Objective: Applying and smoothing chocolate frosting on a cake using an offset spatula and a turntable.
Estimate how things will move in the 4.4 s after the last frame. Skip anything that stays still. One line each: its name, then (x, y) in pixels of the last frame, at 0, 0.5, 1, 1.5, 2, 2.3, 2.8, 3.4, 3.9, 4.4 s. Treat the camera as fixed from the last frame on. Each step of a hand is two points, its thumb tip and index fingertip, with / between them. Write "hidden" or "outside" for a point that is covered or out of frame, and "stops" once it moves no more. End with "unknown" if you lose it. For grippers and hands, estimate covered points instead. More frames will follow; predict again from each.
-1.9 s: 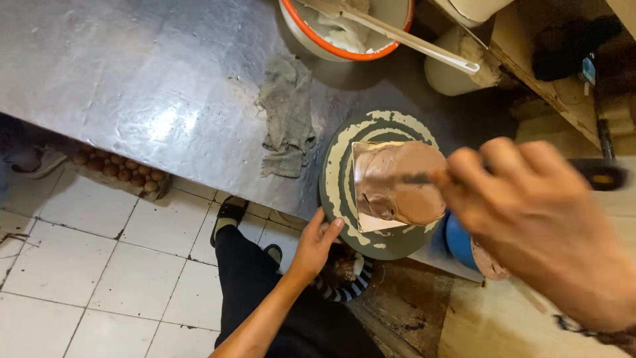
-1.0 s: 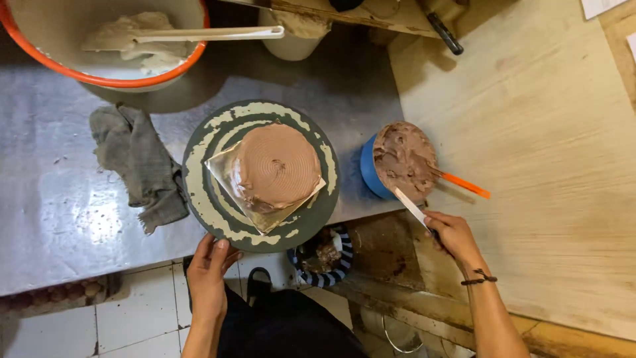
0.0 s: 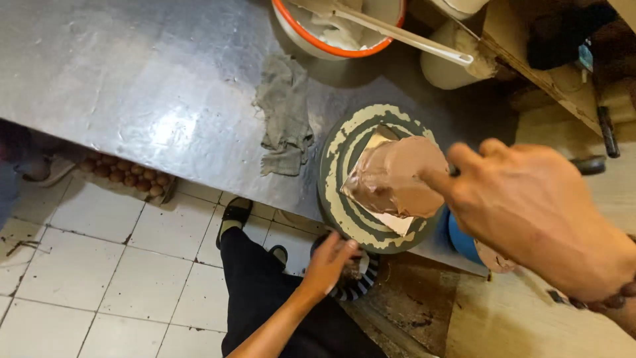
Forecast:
black-handled metal icing spatula: (487, 171) (467, 136) (475, 135) (469, 139) (470, 148) (460, 188) (463, 191) (465, 193) (465, 196) (490, 266)
worn green cake turntable: (381, 179) (378, 179) (378, 175) (374, 175) (374, 175) (370, 173) (368, 170) (371, 170) (369, 167) (371, 175)
chocolate-frosted cake on square board: (402, 177) (399, 179) (398, 174) (393, 173) (389, 171) (394, 159) (394, 157) (394, 160) (391, 158) (386, 167)
left hand: (353, 243)/(357, 232) (361, 247)/(364, 236) (351, 234)/(354, 222) (349, 235)/(353, 225) (350, 236)/(354, 224) (321, 205)/(324, 193) (322, 203)/(319, 190) (338, 222)/(336, 205) (309, 197)/(309, 182) (304, 201)/(307, 185)
right hand: (457, 179)/(439, 155) (450, 161)/(444, 141) (453, 162)/(443, 136) (438, 155)/(441, 132) (437, 159)/(439, 137) (442, 194)/(453, 179) (442, 200)/(441, 174) (445, 202)/(442, 174) (446, 206)/(448, 183) (527, 309)/(508, 277)

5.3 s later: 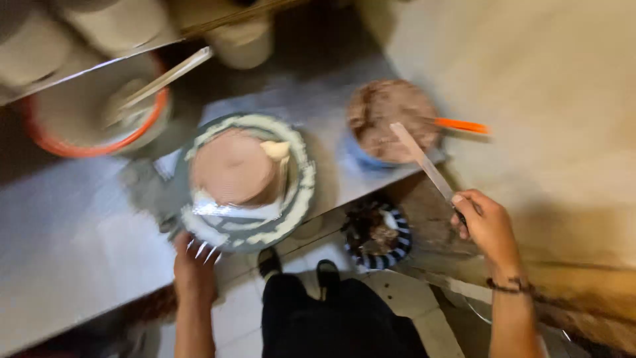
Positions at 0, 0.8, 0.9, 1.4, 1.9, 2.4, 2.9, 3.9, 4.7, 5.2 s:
black-handled metal icing spatula: (433, 175) (316, 158) (311, 154) (314, 148) (469, 158) (391, 171) (310, 165) (296, 191) stops
chocolate-frosted cake on square board: (234, 169) (246, 162) (245, 164) (254, 171) (234, 169) (245, 165) (245, 162) (240, 160) stops
left hand: (183, 238)/(197, 230) (180, 186)/(170, 171) (180, 181)/(172, 167) (188, 180)/(186, 173) (183, 201)/(174, 193) (197, 212)/(183, 208) (201, 222)/(199, 218) (263, 246)/(272, 245) (238, 237)/(252, 239) (263, 245)/(273, 246)
right hand: (459, 205)/(455, 202) (312, 196)/(314, 189) (303, 192)/(306, 182) (308, 180)/(310, 177) (476, 164)/(471, 157) (416, 189)/(410, 182) (338, 192)/(321, 173) (332, 220)/(313, 197) (327, 221)/(310, 199) (325, 220)/(308, 199)

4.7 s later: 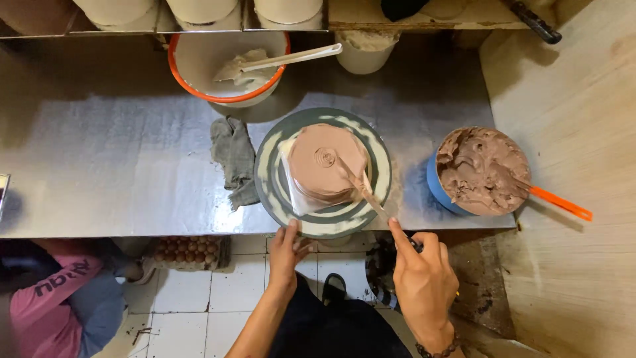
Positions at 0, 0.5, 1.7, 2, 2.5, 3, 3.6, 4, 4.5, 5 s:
black-handled metal icing spatula: (380, 209) (378, 208) (372, 208) (371, 208) (373, 210) (370, 208) (369, 208) (363, 222) (490, 221) (515, 266)
left hand: (301, 228)/(309, 235) (320, 245)/(326, 248) (295, 228)/(301, 241) (302, 234)/(305, 244) (303, 235)/(309, 239) (336, 266)/(342, 276) (342, 273)/(345, 277) (337, 269)/(340, 270) (293, 237)/(299, 231) (305, 243)/(312, 237)
right hand: (400, 249)/(392, 221) (398, 247)/(390, 220) (389, 244)/(384, 219) (389, 245)/(383, 219) (388, 245)/(382, 219) (388, 245)/(383, 218) (385, 245)/(380, 219) (372, 250)/(367, 224) (494, 261)/(495, 261) (526, 307)/(534, 294)

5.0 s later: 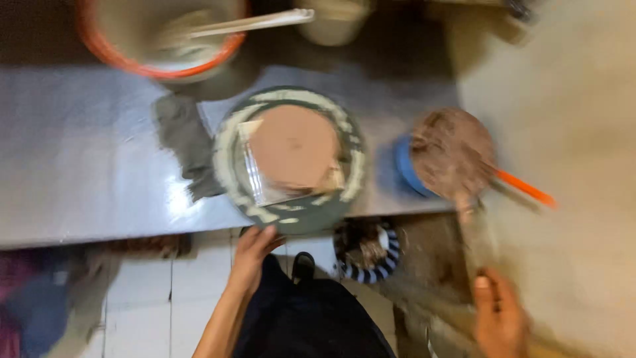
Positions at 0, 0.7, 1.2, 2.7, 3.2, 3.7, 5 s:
black-handled metal icing spatula: (472, 244) (277, 117) (292, 132) (297, 139) (297, 141) (297, 143) (305, 144)
worn green cake turntable: (289, 160) (298, 148) (282, 150) stops
chocolate-frosted cake on square board: (293, 148) (314, 133) (304, 131) (306, 129) (303, 128) stops
left hand: (269, 228)/(275, 221) (329, 232)/(328, 213) (226, 188)/(234, 170) (292, 217)/(301, 203) (278, 210)/(287, 197) (247, 201)/(255, 188) (273, 216)/(282, 199)
right hand: (480, 281)/(486, 269) (272, 132)/(257, 118) (291, 145)/(279, 129) (296, 151)/(287, 138) (289, 161)/(283, 139) (289, 160)/(285, 138) (303, 157)/(287, 140)

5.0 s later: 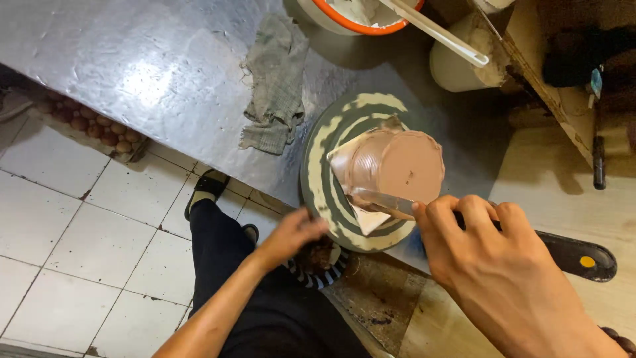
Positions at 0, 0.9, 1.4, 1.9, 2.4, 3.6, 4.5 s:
left hand: (322, 224)/(330, 210) (295, 185)/(300, 170) (303, 196)/(305, 175) (306, 199)/(308, 179) (302, 188)/(304, 168) (297, 180)/(303, 163) (324, 225)/(328, 209)
right hand: (462, 233)/(458, 208) (460, 234)/(453, 200) (462, 237)/(447, 198) (459, 239)/(445, 198) (467, 239)/(453, 203) (469, 240)/(452, 200) (464, 244)/(443, 197)

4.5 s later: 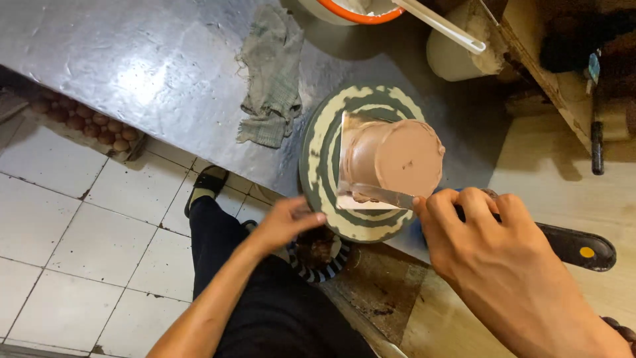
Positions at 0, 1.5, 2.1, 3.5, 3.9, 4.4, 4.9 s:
black-handled metal icing spatula: (477, 218) (444, 297) (428, 303) (387, 262) (391, 261) (395, 262) (395, 264)
worn green cake turntable: (363, 163) (342, 153) (342, 153) (353, 165) stops
chocolate-frosted cake on square board: (399, 162) (353, 141) (353, 141) (363, 160) stops
left hand: (323, 219)/(327, 202) (280, 181)/(286, 177) (257, 162)/(259, 170) (273, 145)/(281, 149) (268, 151)/(279, 156) (282, 181)/(283, 174) (283, 183)/(282, 168)
right hand: (463, 235)/(441, 188) (420, 330)/(443, 317) (421, 321)/(425, 321) (397, 290)/(399, 282) (399, 284)/(402, 277) (405, 287)/(408, 279) (404, 287)/(408, 281)

